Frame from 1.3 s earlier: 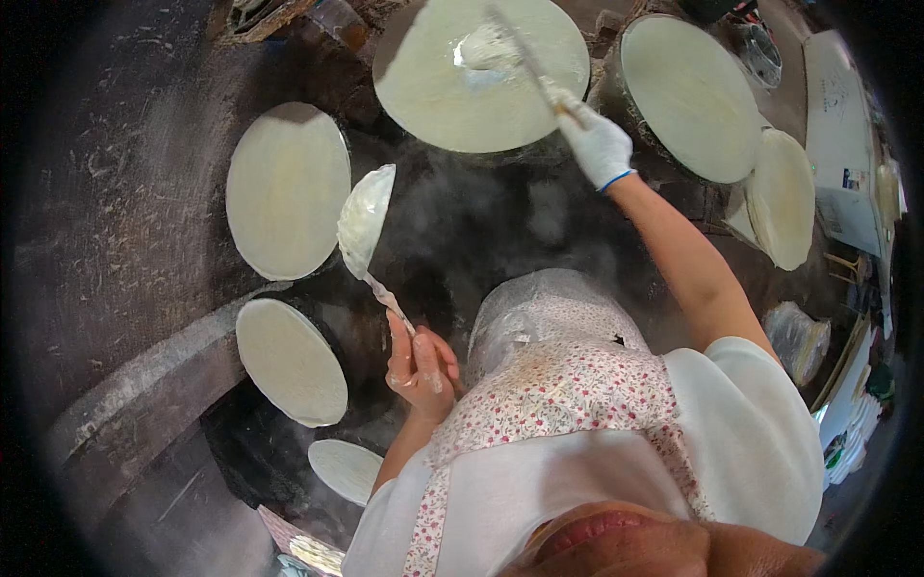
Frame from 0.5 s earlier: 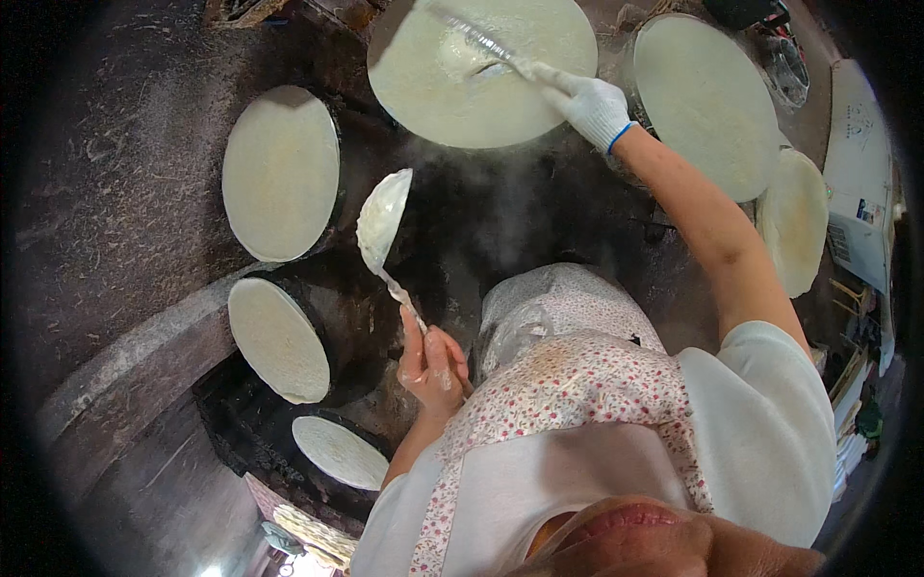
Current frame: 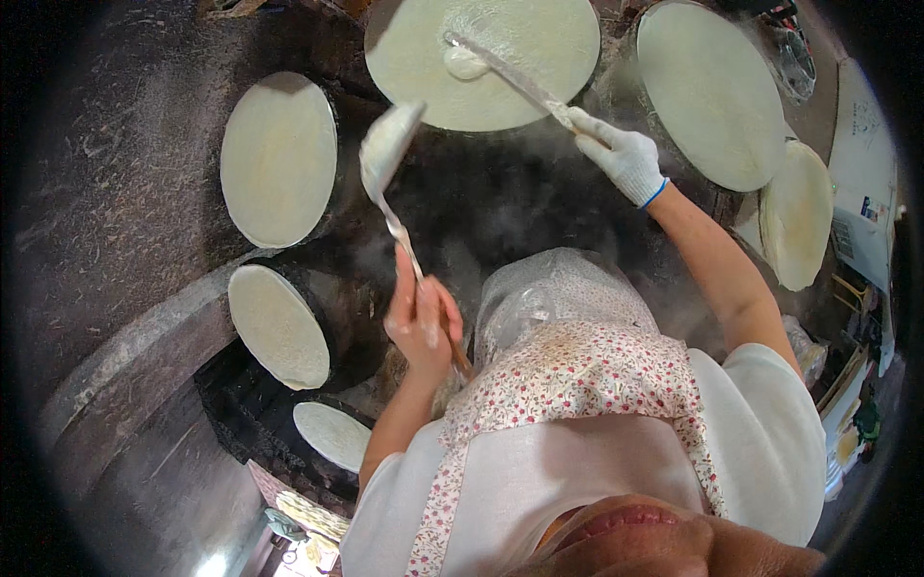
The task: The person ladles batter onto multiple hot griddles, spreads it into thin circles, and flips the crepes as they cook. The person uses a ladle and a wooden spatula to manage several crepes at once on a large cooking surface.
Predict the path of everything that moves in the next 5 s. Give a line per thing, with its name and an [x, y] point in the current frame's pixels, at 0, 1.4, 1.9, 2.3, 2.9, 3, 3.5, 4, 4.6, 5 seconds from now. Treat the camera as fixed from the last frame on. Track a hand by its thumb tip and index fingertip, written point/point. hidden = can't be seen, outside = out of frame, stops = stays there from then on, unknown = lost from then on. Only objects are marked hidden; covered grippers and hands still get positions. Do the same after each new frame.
metal ladle with wooden handle: [396, 228] [393, 276] [389, 370] [372, 407] [400, 433] [382, 409] [396, 427] [399, 437] [406, 443] [403, 427]
long spatula with wooden handle: [531, 89] [512, 80] [379, 274] [386, 419] [424, 442] [407, 423] [414, 435] [418, 444] [427, 451] [422, 438]
thin round crepe: [279, 326] [279, 326] [279, 326] [279, 326] [279, 326] [279, 326] [279, 326] [294, 331] [271, 346] [483, 284]
left hand: [423, 285]/[397, 242] [384, 287]/[380, 254] [389, 385]/[385, 361] [385, 423]/[384, 408] [417, 460]/[406, 440] [398, 437]/[391, 422] [411, 445]/[402, 427] [416, 453]/[407, 436] [426, 459]/[416, 445] [415, 447]/[417, 431]
right hand: [582, 144]/[580, 117] [558, 111]/[549, 87] [444, 298]/[415, 274] [384, 379]/[367, 364] [409, 140]/[413, 151] [412, 97]/[418, 106] [413, 175]/[419, 179] [321, 285]/[292, 303] [297, 305]/[291, 327] [516, 277]/[513, 269]

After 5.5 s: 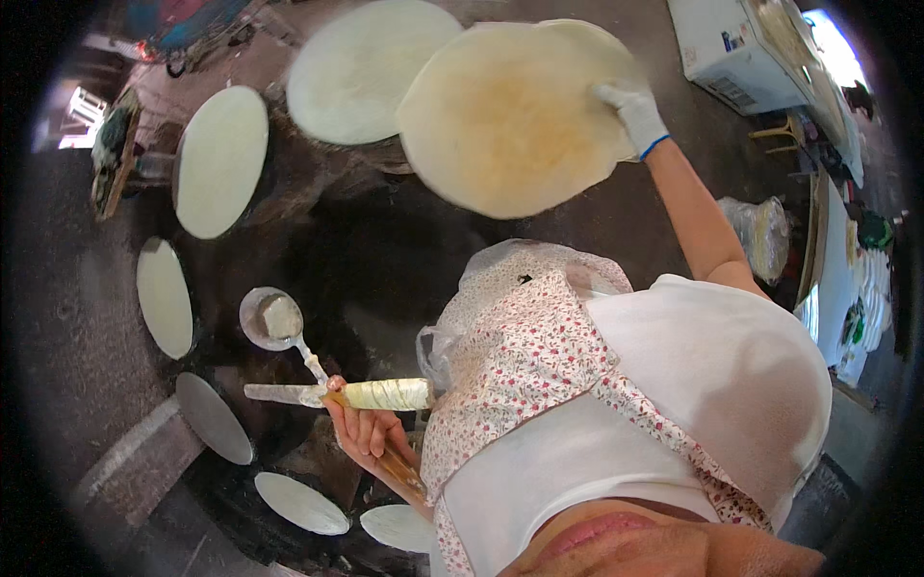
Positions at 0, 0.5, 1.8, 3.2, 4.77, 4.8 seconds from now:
metal ladle with wooden handle: [316, 371] [316, 358] [565, 496] [600, 546] [232, 323] [232, 321]
long spatula with wooden handle: [338, 395] [333, 388] [513, 493] outside [237, 250] [239, 249]
thin round crepe: [520, 118] [541, 109] hidden hidden [590, 48] [590, 48]
left hand: [321, 405]/[330, 385] [313, 391]/[327, 376] [567, 492]/[560, 503] [599, 549]/[610, 549] [223, 322]/[221, 318] [227, 319]/[222, 317]
right hand: [597, 87]/[588, 83] [619, 107]/[619, 110] [525, 470]/[506, 469] [572, 546]/[557, 569] [277, 253]/[260, 237] [279, 256]/[262, 240]

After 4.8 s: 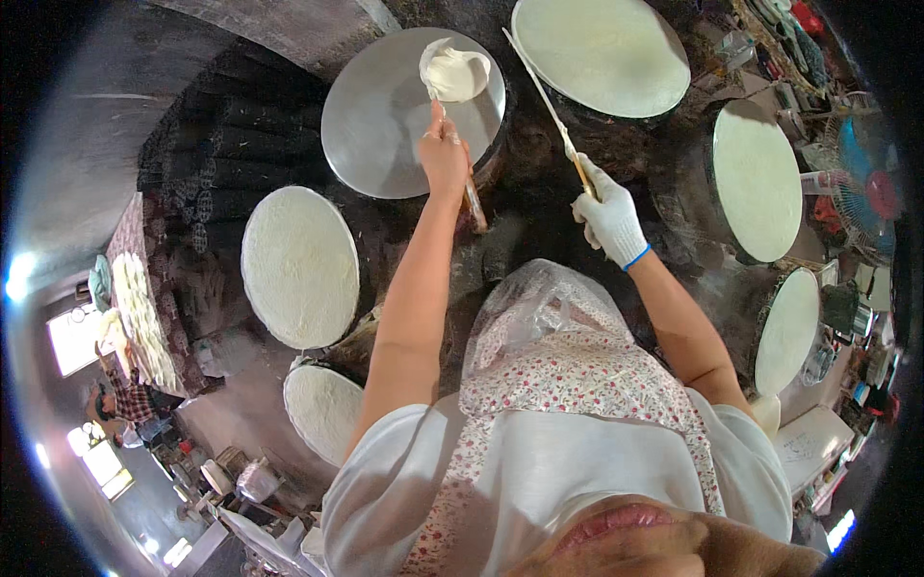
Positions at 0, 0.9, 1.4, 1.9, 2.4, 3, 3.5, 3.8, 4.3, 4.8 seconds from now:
metal ladle with wooden handle: [446, 124] [330, 150] [339, 200] [323, 246] [340, 252] [368, 272] [385, 259] [394, 266] [410, 279] [350, 213]
long spatula with wooden handle: [562, 130] [509, 114] [462, 100] [470, 94] [446, 101] [455, 80] [420, 116] [425, 91] [420, 129] [439, 122]
left hand: [451, 120]/[439, 102] [346, 179]/[328, 149] [354, 241]/[334, 208] [351, 276]/[318, 244] [368, 279]/[332, 251] [404, 288]/[359, 274] [430, 278]/[383, 268] [438, 280]/[391, 273] [452, 297]/[412, 290] [375, 216]/[345, 212]
right hand: [582, 204]/[579, 159] [518, 161]/[524, 136] [472, 142]/[483, 126] [484, 123]/[482, 100] [467, 132]/[462, 119] [486, 108]/[471, 94] [458, 125]/[439, 111] [454, 97]/[439, 88] [460, 122]/[444, 118] [478, 100]/[460, 98]

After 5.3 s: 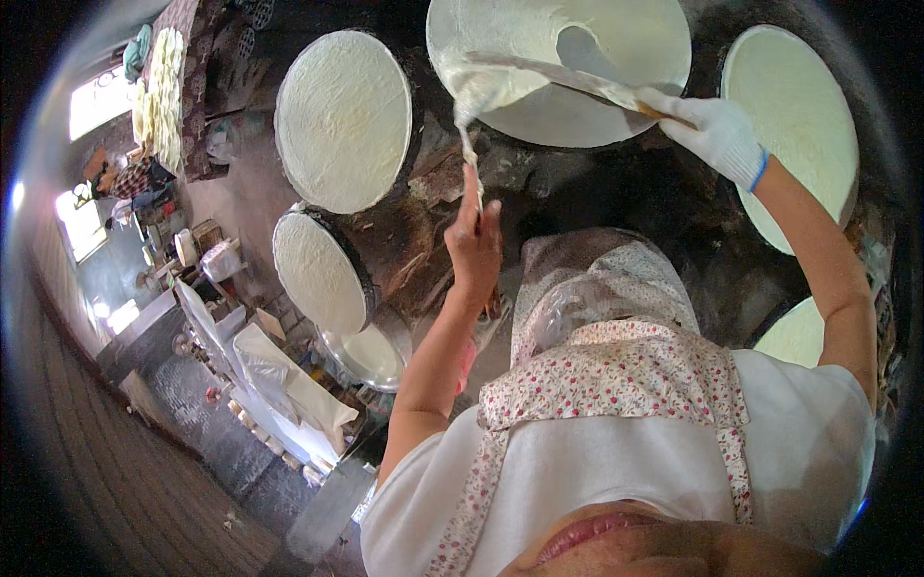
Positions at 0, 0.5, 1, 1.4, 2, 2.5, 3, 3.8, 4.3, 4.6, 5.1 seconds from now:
metal ladle with wooden handle: [471, 159] [202, 292] [247, 270] [278, 261] [313, 263] [334, 278] [382, 231] [411, 151] [475, 120] [489, 160] [384, 209]
long spatula with wooden handle: [599, 88] [463, 111] [529, 96] [572, 111] [544, 137] [626, 135] [638, 92] [610, 83] [662, 108] [581, 120] [618, 144]
left hand: [491, 206]/[467, 169] [273, 302]/[237, 274] [288, 300]/[247, 261] [316, 292]/[271, 251] [356, 301]/[299, 254] [381, 321]/[319, 267] [414, 281]/[356, 216] [424, 186]/[396, 124] [475, 109]/[488, 105] [487, 137]/[473, 159] [368, 209]/[396, 192]
right hand: [667, 124]/[645, 93] [489, 165]/[479, 125] [506, 144]/[517, 113] [550, 155]/[562, 129] [555, 190]/[564, 162] [621, 181]/[629, 146] [647, 124]/[646, 103] [612, 116]/[617, 100] [658, 168]/[670, 145] [601, 176]/[606, 147] [615, 201]/[626, 175]

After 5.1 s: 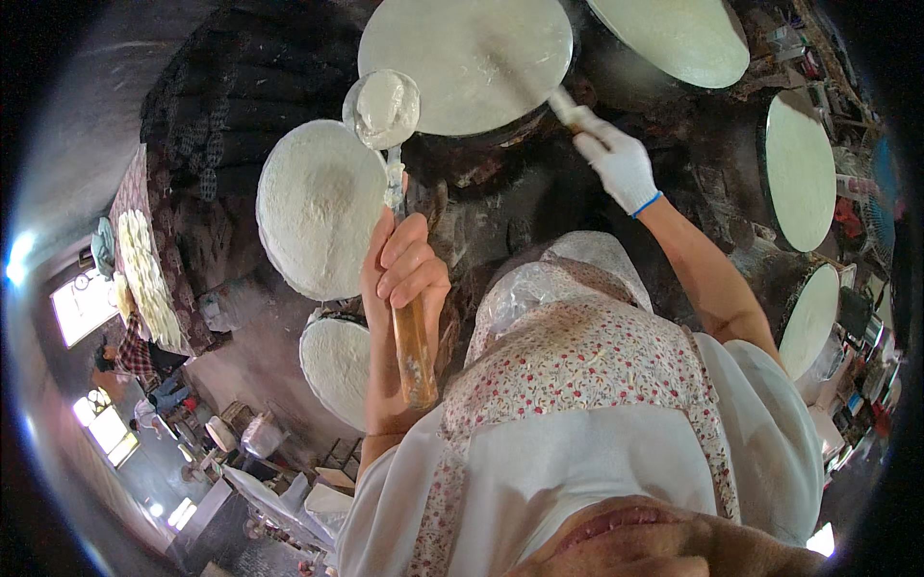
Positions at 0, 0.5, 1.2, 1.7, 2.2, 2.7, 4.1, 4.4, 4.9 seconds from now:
metal ladle with wooden handle: [396, 202] [387, 240] [553, 152] [564, 115] [513, 81] [504, 84] [517, 68] [510, 75] [499, 63]
long spatula with wooden handle: [553, 95] [500, 113] [666, 52] outside outside [658, 16] hidden hidden [811, 329]
thin round crepe: [670, 36] [670, 36] [670, 36] [670, 36] [670, 36] [673, 22] [802, 64] [784, 111] [776, 230]
left hand: [380, 212]/[401, 175] [368, 257]/[369, 279] [526, 167]/[569, 128] [540, 127]/[571, 94] [487, 88]/[510, 85] [476, 95]/[524, 75] [486, 79]/[523, 63] [477, 80]/[533, 70] [460, 58]/[476, 73]
right hand: [580, 138]/[575, 116] [525, 146]/[517, 123] [661, 112]/[670, 114] [576, 12]/outside outside [627, 64]/[647, 39] unknown

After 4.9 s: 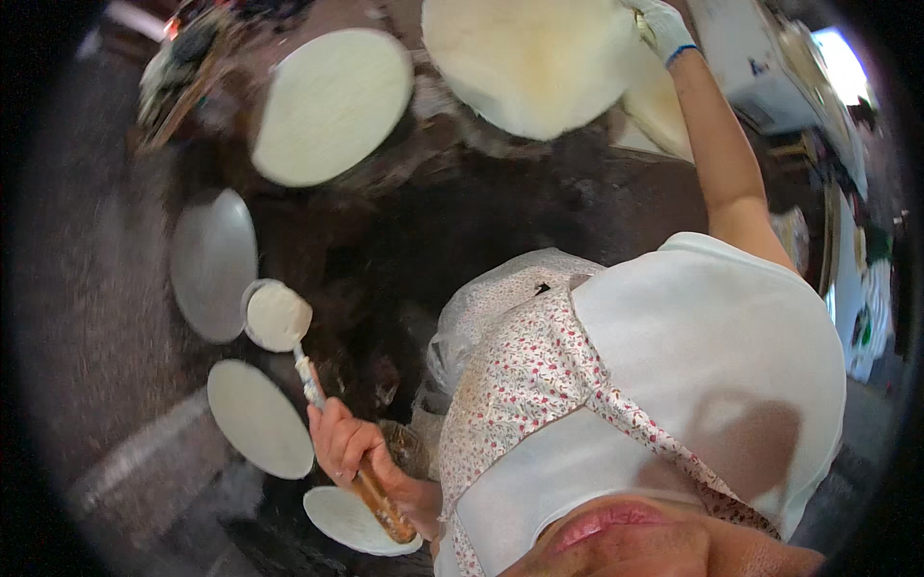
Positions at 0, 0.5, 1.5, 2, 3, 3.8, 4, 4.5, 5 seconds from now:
metal ladle with wooden handle: [313, 387] [268, 391] [249, 425] [183, 363] [178, 351] [205, 509] [264, 484] [348, 311] hidden
long spatula with wooden handle: [640, 20] [657, 162] [700, 124] [282, 224] [225, 247] [217, 232] [204, 258] [210, 228] [205, 259]
thin round crepe: [528, 58] [582, 117] [648, 124] [627, 110] [627, 110] hidden hidden hidden hidden
left hand: [306, 411]/[317, 414] [254, 415]/[268, 364] [234, 439]/[238, 406] [174, 357]/[179, 369] [182, 350]/[175, 348] [212, 499]/[208, 511] [275, 481]/[272, 472] [330, 307]/[333, 306] [302, 264]/[305, 260]
right hand: outside/[626, 5] [652, 141]/[662, 160] [689, 111]/[697, 103] [303, 251]/[296, 218] [246, 263]/[248, 243] [233, 246]/[235, 226] [219, 264]/[221, 247] [222, 232]/[224, 219] [225, 259]/[221, 247]

